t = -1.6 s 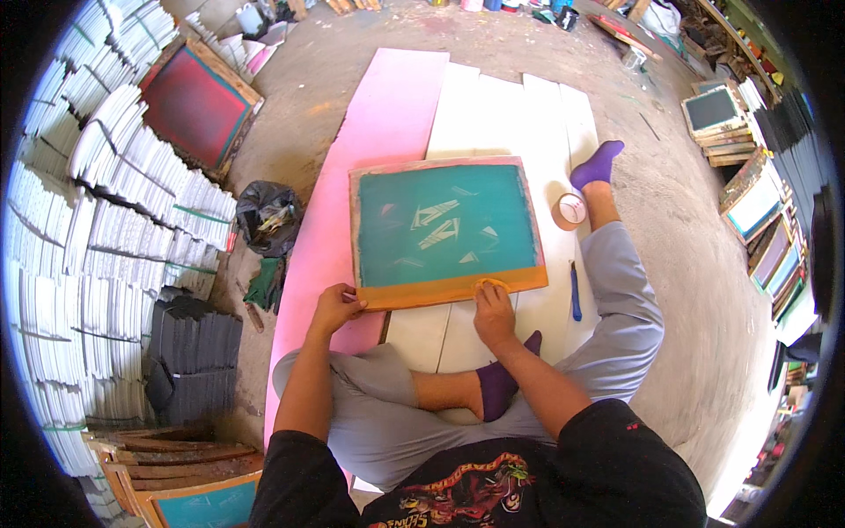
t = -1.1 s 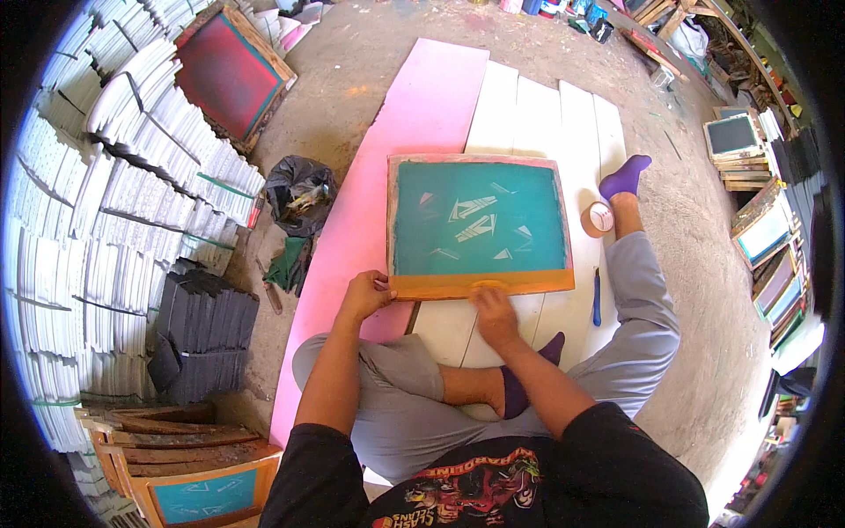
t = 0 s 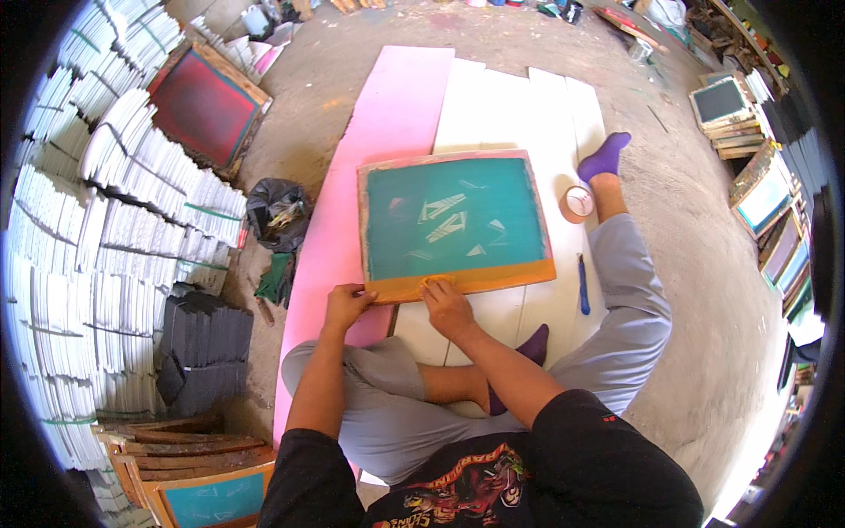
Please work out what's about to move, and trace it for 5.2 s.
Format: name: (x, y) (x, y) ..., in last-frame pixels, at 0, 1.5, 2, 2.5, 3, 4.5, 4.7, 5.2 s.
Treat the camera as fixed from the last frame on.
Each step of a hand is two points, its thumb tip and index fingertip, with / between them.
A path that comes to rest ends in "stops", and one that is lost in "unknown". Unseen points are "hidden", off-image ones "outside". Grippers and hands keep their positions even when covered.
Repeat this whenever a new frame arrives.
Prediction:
small yellow cloth: (434, 281) (498, 277) (382, 290) (376, 289) (385, 289) (372, 285) (372, 284) (388, 293)
left hand: (373, 292)/(366, 290) (371, 297)/(369, 292) (360, 264)/(376, 290) (355, 263)/(375, 291) (361, 269)/(375, 290) (372, 291)/(378, 300) (373, 290)/(376, 300) (366, 296)/(374, 299)
right hand: (431, 301)/(425, 288) (495, 291)/(494, 278) (390, 307)/(384, 294) (381, 304)/(373, 293) (392, 306)/(384, 293) (383, 297)/(373, 284) (379, 299)/(372, 288) (390, 312)/(383, 303)

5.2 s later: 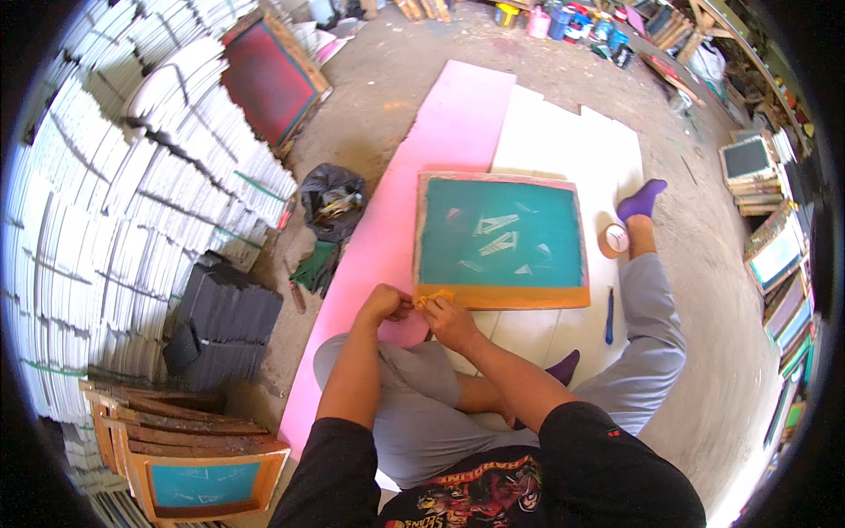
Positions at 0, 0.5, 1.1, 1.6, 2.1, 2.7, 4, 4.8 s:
teal screen-printing frame: (502, 239) (492, 240) (490, 242) (498, 243) (483, 248) (476, 243) (539, 260) (539, 260)
small yellow cloth: (433, 298) (564, 298) (575, 311) (596, 313) stops
brown tape roll: (614, 240) (614, 240) (614, 240) (614, 240) (614, 240) (614, 240) (552, 257) (552, 243)
left hand: (403, 299)/(410, 303) (391, 295)/(398, 284) (392, 261)/(397, 252) (447, 192)/(438, 174) (413, 212)/(398, 210) (407, 262)/(394, 270) (561, 242)/(555, 224) (568, 251)/(548, 217)
right hand: (428, 318)/(422, 308) (558, 310)/(555, 300) (578, 301)/(577, 304) (549, 316)/(542, 323) (545, 279)/(554, 276) (533, 236)/(531, 234) (603, 284)/(610, 254) (598, 280)/(611, 269)

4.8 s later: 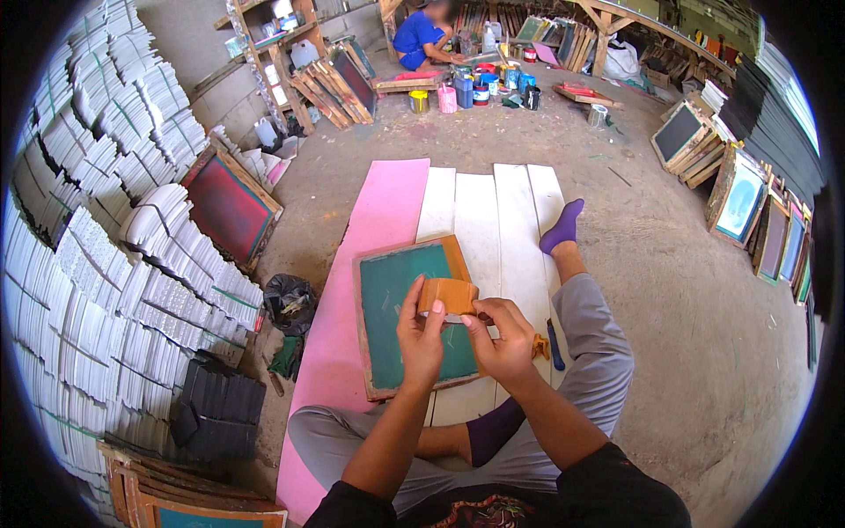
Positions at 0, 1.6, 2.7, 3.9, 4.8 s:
brown tape roll: (448, 298) (433, 303) (438, 321) (450, 303) (462, 323)
left hand: (438, 301)/(423, 279) (427, 308)/(407, 294) (421, 324)/(417, 312) (441, 292)/(436, 298) (445, 311)/(443, 316)
right hand: (471, 316)/(481, 304) (495, 310)/(491, 312) (495, 305)/(491, 310) (481, 349)/(493, 325) (463, 345)/(468, 298)

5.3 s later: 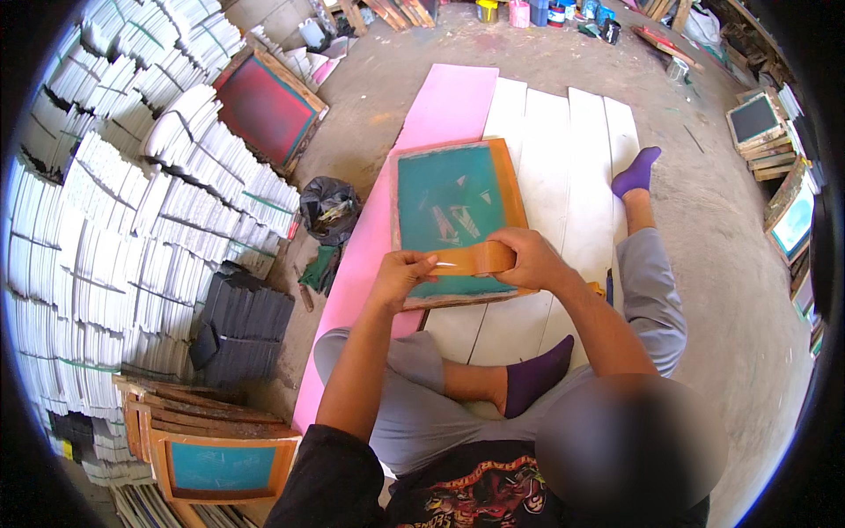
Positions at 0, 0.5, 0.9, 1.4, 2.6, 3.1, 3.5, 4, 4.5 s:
brown tape roll: (499, 257) (534, 271) (574, 273) (585, 278) (565, 281) (560, 280) stops
left hand: (435, 256)/(435, 261) (405, 281)/(406, 287) (409, 291)/(408, 297) (408, 291)/(409, 296) (394, 296)/(394, 303) (388, 297)/(390, 304) (389, 297)/(389, 304) (390, 299)/(382, 298) (408, 284)/(385, 273)
right hand: (501, 272)/(495, 244) (528, 285)/(527, 261) (563, 292)/(566, 265) (581, 296)/(577, 268) (558, 300)/(559, 270) (552, 300)/(552, 270) stops

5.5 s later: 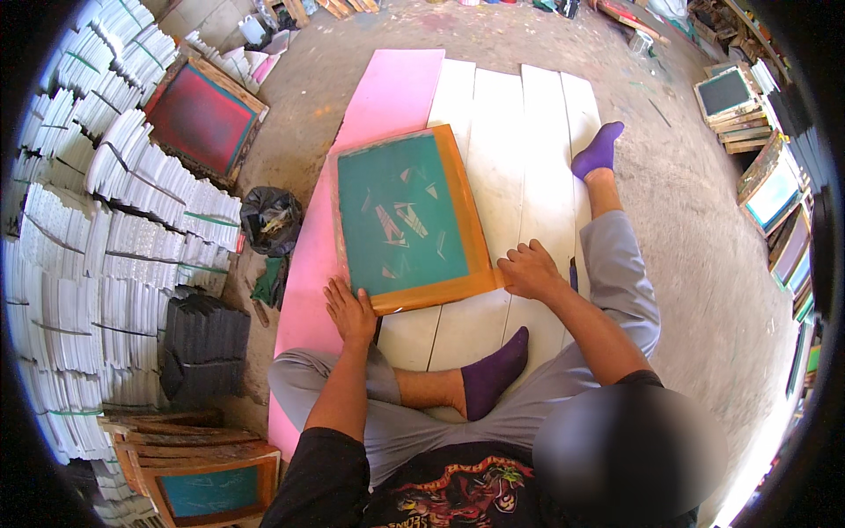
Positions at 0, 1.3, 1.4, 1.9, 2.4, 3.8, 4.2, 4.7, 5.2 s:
brown tape roll: (510, 275) (517, 268) (526, 268) (516, 268) (528, 268) (531, 262) stops
blue utility knife: (573, 275) (569, 267) (571, 266) (534, 257) (539, 261) hidden hidden hidden (516, 302)
left hand: (362, 291)/(335, 278) (512, 265)/(507, 257) (511, 264)/(503, 254) (491, 289)/(485, 275) (482, 305)/(487, 284) (514, 270)/(506, 264) stops
right hand: (513, 282)/(508, 269) (562, 278)/(568, 274) (546, 279)/(557, 266) (530, 281)/(529, 253) (544, 276)/(530, 251) (513, 305)/(513, 278) (515, 305)/(514, 274) (511, 304)/(510, 277) (522, 318)/(524, 307)

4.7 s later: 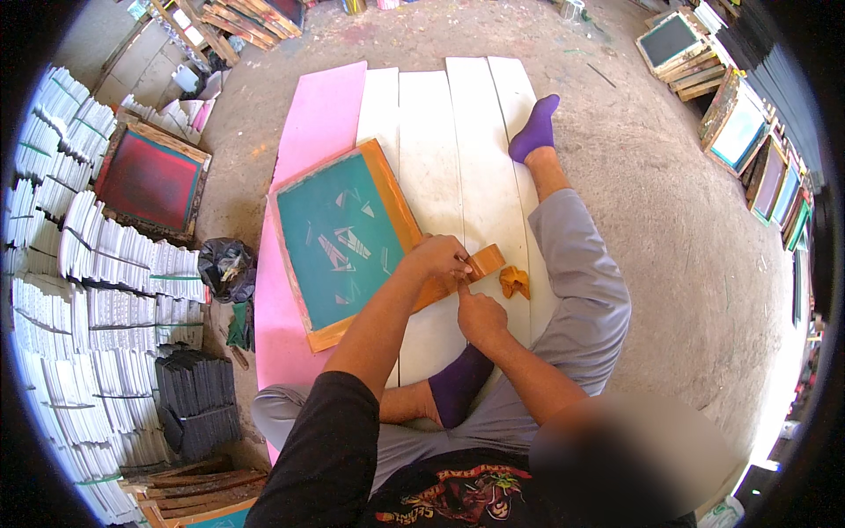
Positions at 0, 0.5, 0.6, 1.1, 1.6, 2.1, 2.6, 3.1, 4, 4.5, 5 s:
brown tape roll: (486, 260) (486, 259) (487, 259) (485, 212) (488, 200) stops
blue utility knife: hidden (474, 304) (482, 304) (518, 251) (516, 228) stops
left hand: (466, 272)/(460, 264) (469, 271)/(458, 269) (472, 268)/(464, 265) (471, 223)/(463, 219) (491, 216)/(475, 204) (310, 306)/(296, 304) (310, 330)/(305, 327) (320, 334)/(305, 328) (320, 329)/(323, 330) (302, 328)/(316, 326) (316, 329)/(323, 330)
right hand: (470, 306)/(465, 278) (484, 318)/(485, 306) (489, 319)/(490, 308) (505, 266)/(514, 254) (477, 257)/(485, 242) (446, 276)/(454, 274) (457, 268)/(461, 275) (458, 267)/(462, 275) (455, 268)/(465, 269) (459, 265)/(472, 262) (446, 278)/(453, 269)

